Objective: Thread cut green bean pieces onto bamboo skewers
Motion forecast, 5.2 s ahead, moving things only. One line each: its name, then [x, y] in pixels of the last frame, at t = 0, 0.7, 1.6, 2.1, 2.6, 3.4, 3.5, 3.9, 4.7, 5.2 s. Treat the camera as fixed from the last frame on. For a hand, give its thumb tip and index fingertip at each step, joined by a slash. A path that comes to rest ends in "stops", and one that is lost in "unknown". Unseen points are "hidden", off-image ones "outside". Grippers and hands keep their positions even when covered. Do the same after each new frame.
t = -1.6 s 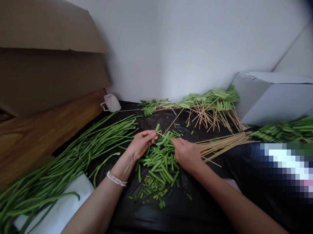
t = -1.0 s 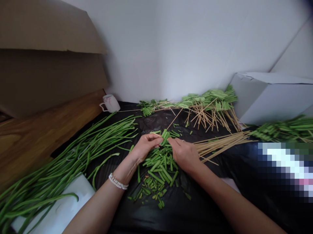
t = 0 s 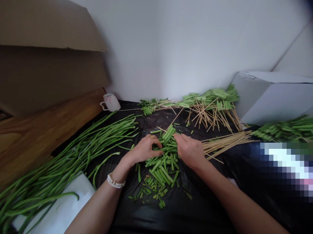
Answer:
green bean piece: [160, 151] [154, 132] [152, 127] [154, 128] [154, 127] [156, 128] [156, 128] [156, 129] [157, 130] [160, 131]
left hand: [164, 153]/[163, 150] [154, 130]/[152, 130] [152, 130]/[152, 125] [153, 131]/[154, 126] [153, 130]/[154, 128] [157, 132]/[156, 132] [157, 132]/[156, 132] [158, 133]/[158, 133] [160, 134]/[160, 136] [162, 136]/[163, 138]
right hand: [178, 141]/[174, 136] [178, 142]/[172, 137] [177, 141]/[172, 137] [177, 142]/[171, 137] [177, 143]/[171, 138] [177, 144]/[171, 140] [176, 144]/[171, 140] [176, 144]/[171, 141] stops

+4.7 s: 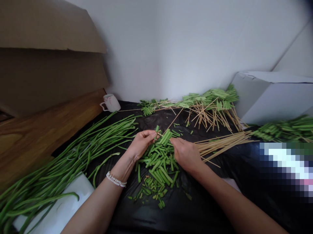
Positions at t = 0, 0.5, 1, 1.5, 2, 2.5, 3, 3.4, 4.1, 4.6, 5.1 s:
bamboo skewer with green bean pieces: [170, 140] [170, 140] [169, 140] [178, 132] [176, 134] [175, 134] [170, 138] stops
green bean piece: [157, 130] [160, 132] [161, 134] [169, 126] [168, 128] [167, 129] [162, 134] stops
green bean piece: hidden hidden hidden hidden [158, 162] [156, 139] [152, 131] [154, 131] [153, 130] [155, 130] [156, 130]
left hand: [159, 135]/[160, 136] [161, 136]/[162, 138] [161, 139]/[160, 139] [166, 145]/[161, 146] [161, 166]/[159, 161] [159, 141]/[159, 141] [153, 132]/[153, 128] [154, 132]/[154, 128] [152, 131]/[152, 127] [155, 132]/[154, 130] [156, 133]/[156, 133]
right hand: [175, 144]/[170, 143] [174, 144]/[169, 143] [174, 145]/[168, 142] [182, 137]/[177, 133] [180, 138]/[176, 135] [180, 139]/[175, 135] [176, 143]/[170, 139] [176, 143]/[171, 139] [176, 144]/[171, 139] [176, 144]/[171, 141] [176, 144]/[171, 143]

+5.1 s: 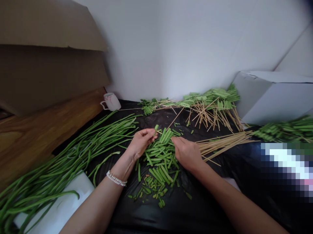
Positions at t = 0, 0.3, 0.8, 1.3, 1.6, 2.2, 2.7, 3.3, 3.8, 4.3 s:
bamboo skewer with green bean pieces: [171, 138] [171, 138] [171, 140] [170, 139] [176, 132] [177, 132] [173, 135] [170, 137] stops
green bean piece: [156, 129] [156, 129] [158, 129] [161, 132] [166, 124] [167, 125] [162, 128] [159, 132] stops
green bean piece: hidden hidden hidden hidden hidden [171, 175] [150, 127] [153, 128] [153, 128] [157, 130]
left hand: [157, 132]/[157, 132] [157, 132]/[157, 132] [159, 133]/[159, 133] [162, 134]/[160, 137] [164, 139]/[159, 138] [171, 175]/[172, 174] [152, 129]/[151, 127] [152, 129]/[154, 128] [153, 130]/[155, 128] [157, 132]/[158, 131]
right hand: [177, 143]/[172, 142] [177, 143]/[172, 141] [175, 143]/[171, 143] [174, 143]/[169, 144] [180, 136]/[174, 134] [180, 135]/[175, 134] [177, 139]/[171, 137] [175, 142]/[169, 141] stops

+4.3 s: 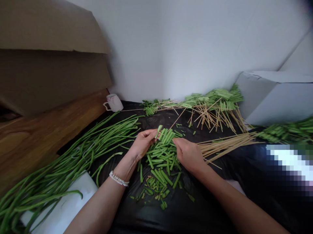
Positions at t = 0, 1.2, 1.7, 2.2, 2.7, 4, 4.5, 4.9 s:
bamboo skewer with green bean pieces: [173, 140] [175, 136] [178, 134] [177, 134] [173, 138] stops
green bean piece: [159, 131] [163, 128] [166, 125] [165, 126] [161, 131] [160, 132] hidden hidden
green bean piece: hidden hidden [162, 158] [158, 146] [154, 130] [157, 131] [160, 130] [158, 132]
left hand: [159, 132]/[161, 131] [162, 133]/[158, 131] [167, 161]/[163, 160] [163, 149]/[163, 149] [156, 131]/[156, 129] [157, 132]/[157, 130] [161, 135]/[160, 134] [167, 137]/[164, 137]
right hand: [177, 144]/[172, 143] [180, 141]/[175, 137] [182, 138]/[177, 136] [181, 139]/[177, 136] [178, 143]/[172, 141] stops

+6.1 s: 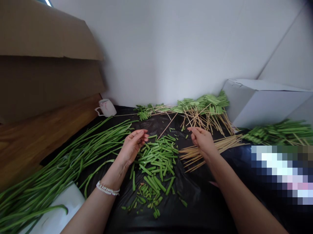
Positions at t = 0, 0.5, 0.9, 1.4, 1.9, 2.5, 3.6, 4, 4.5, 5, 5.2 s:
bamboo skewer: hidden hidden hidden [207, 139] [199, 139] [197, 148] [194, 153] stops
left hand: [145, 132]/[147, 131] [146, 133]/[148, 133] [147, 134]/[149, 134] [149, 135]/[151, 135] [154, 143]/[154, 145] [153, 144]/[155, 143] [152, 139]/[153, 137] [152, 140]/[154, 136] [153, 140]/[154, 136] [155, 141]/[155, 139] [153, 138]/[152, 139]
right hand: [190, 127]/[188, 129] [187, 129]/[189, 123] [184, 142]/[182, 143] [192, 142]/[189, 143] [180, 140]/[177, 140] [169, 146]/[164, 140] [171, 148]/[164, 141] [172, 148]/[165, 140] [171, 148]/[164, 141] [170, 149]/[165, 143] [171, 148]/[166, 144]

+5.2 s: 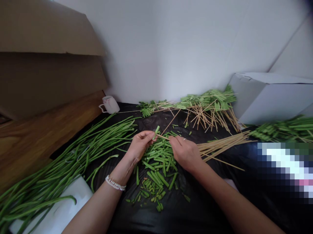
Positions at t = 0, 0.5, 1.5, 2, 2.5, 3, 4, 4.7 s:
bamboo skewer: [196, 151] [195, 153] [196, 149] [195, 150] [195, 150] [195, 150] [195, 152] [188, 145]
green bean piece: [156, 132] [158, 132] [168, 135] [168, 135] [167, 136] [167, 136] [166, 137] [164, 131]

